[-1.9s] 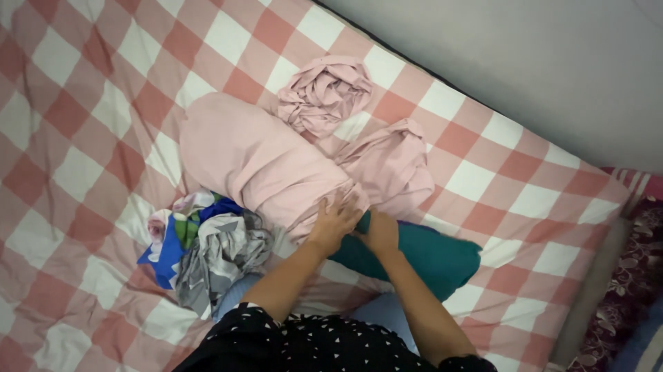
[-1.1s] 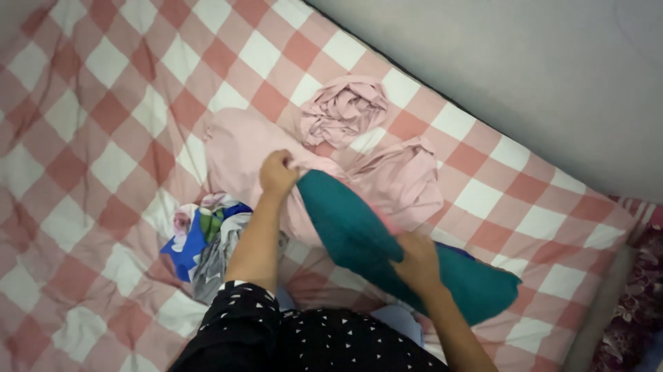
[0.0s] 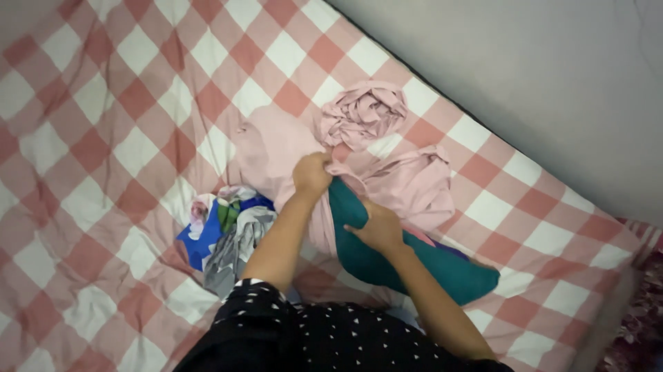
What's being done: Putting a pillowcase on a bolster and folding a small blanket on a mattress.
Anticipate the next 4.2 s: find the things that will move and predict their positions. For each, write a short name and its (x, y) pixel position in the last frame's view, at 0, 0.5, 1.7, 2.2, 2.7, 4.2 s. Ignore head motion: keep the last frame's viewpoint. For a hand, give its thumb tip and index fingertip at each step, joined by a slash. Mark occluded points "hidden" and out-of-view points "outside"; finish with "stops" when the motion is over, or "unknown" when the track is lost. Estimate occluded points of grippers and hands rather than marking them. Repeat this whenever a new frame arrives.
teal and blue bolster: (399, 258) (408, 219) (409, 196) (400, 192) (394, 240) (426, 233)
pink bolster cover: (282, 160) (312, 124) (282, 153) (287, 160) (312, 176) (307, 175)
left hand: (328, 170)/(330, 160) (343, 156)/(318, 127) (297, 179)/(294, 179) (241, 156)/(243, 157) (251, 139)/(248, 135) (343, 201)/(330, 208)
right hand: (346, 229)/(360, 201) (395, 207)/(411, 188) (354, 206)/(380, 163) (387, 189)/(381, 171) (401, 224)/(402, 207) (426, 204)/(426, 191)

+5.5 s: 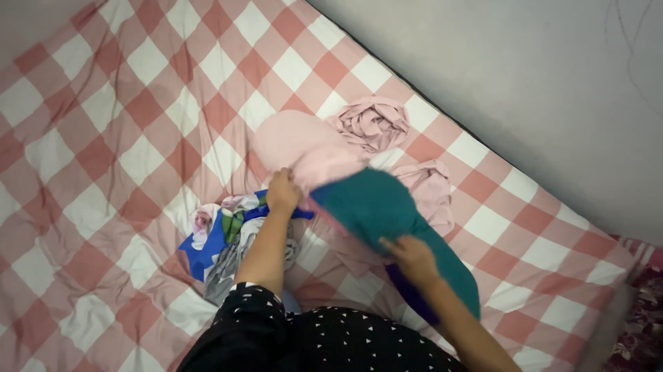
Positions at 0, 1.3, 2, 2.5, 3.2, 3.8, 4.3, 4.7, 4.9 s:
teal and blue bolster: (394, 227) (387, 247) (379, 250) (378, 248) (342, 251) (326, 254) (326, 265) (338, 268) (330, 272)
pink bolster cover: (306, 153) (315, 151) (324, 153) (287, 137) (324, 149) (288, 153) (272, 168) (261, 187) (257, 184)
left hand: (295, 180)/(290, 171) (339, 179)/(341, 168) (328, 137)/(322, 129) (342, 166)/(331, 157) (319, 107)/(309, 121) (271, 106)/(266, 117) (249, 119)/(248, 133) (302, 158)/(292, 155) (290, 148)/(285, 149)
right hand: (397, 251)/(382, 239) (353, 223)/(365, 200) (378, 259)/(391, 245) (327, 209)/(353, 183) (322, 219)/(327, 208) (331, 255)/(333, 242) (333, 266)/(337, 257) (333, 251)/(342, 241) (322, 255)/(328, 244)

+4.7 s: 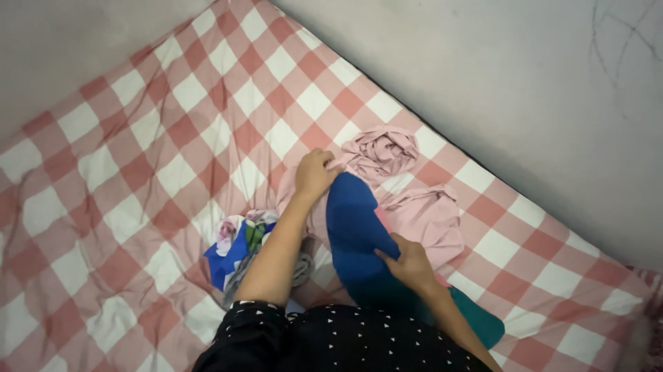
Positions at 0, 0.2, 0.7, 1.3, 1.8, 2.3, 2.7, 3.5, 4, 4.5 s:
teal and blue bolster: (383, 269) (378, 271) (368, 264) (414, 234) (394, 241) (389, 256) (511, 243) outside outside outside
pink bolster cover: (306, 194) (298, 193) (294, 196) (314, 198) (590, 247) stops
left hand: (341, 166)/(331, 165) (327, 159)/(322, 160) (316, 160)/(315, 160) (280, 189)/(276, 194) (361, 224)/(349, 218) (351, 223)/(348, 224) (497, 208)/(493, 199) outside outside outside
right hand: (377, 251)/(384, 242) (368, 255)/(373, 244) (370, 262)/(379, 256) (446, 247)/(456, 233) (441, 246)/(451, 233) (450, 330)/(429, 331) outside outside outside outside

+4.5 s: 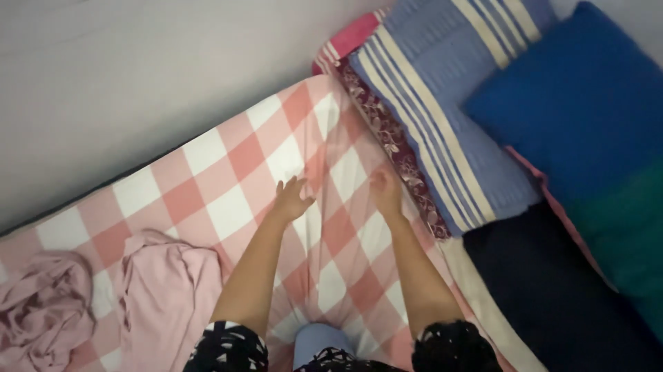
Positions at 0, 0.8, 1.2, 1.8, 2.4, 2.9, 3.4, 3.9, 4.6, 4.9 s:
pink and white checkered bedsheet: (249, 227) (249, 227) (249, 227) (229, 282) outside outside outside outside outside outside
left hand: (314, 200)/(306, 180) (287, 296)/(279, 282) (280, 257)/(281, 253) (289, 262)/(295, 264) (291, 317)/(296, 314) (151, 279)/(120, 297) (109, 308)/(116, 302) (46, 337)/(54, 326) outside outside
right hand: (372, 180)/(374, 173) (334, 231)/(350, 224) (330, 231)/(331, 227) (303, 277)/(300, 274) (236, 303)/(227, 298) (239, 341)/(235, 358) (89, 267)/(80, 252) (46, 265)/(40, 263) (62, 312)/(52, 308) outside/(13, 249)

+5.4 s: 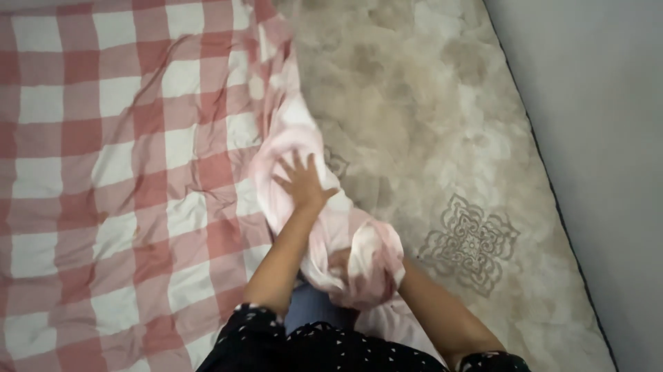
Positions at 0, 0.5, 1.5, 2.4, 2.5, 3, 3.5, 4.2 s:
pink and white checkered bedsheet: (176, 191) (166, 194) (263, 190) (383, 336) (387, 333) (419, 323) (411, 306) (372, 285)
left hand: (343, 174)/(333, 162) (301, 236)/(304, 232) (375, 209)/(383, 199) (351, 211)/(351, 214) (358, 208)/(357, 209) (363, 228)/(361, 218) (371, 270)/(369, 257) (344, 339)/(348, 335)
right hand: (359, 210)/(378, 188) (362, 215)/(372, 198) (387, 237)/(394, 220) (435, 359)/(449, 353) outside/(462, 367) outside (442, 366)/(476, 371) outside/(487, 362)

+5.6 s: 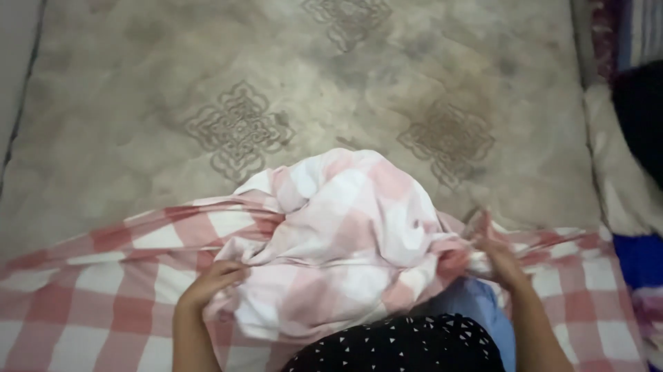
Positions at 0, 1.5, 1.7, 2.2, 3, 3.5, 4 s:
pink and white checkered bedsheet: (321, 263) (334, 262) (317, 270) (305, 283) (337, 303) (327, 285) (346, 297)
left hand: (241, 273)/(243, 272) (345, 298)/(339, 280) (344, 324)/(340, 303) (321, 354)/(317, 339) outside/(500, 360) outside (425, 340)/(428, 315)
right hand: (479, 241)/(472, 240) (516, 302)/(497, 289) (509, 280)/(501, 271) (530, 292)/(525, 290) outside/(516, 354) outside (526, 347)/(515, 330)

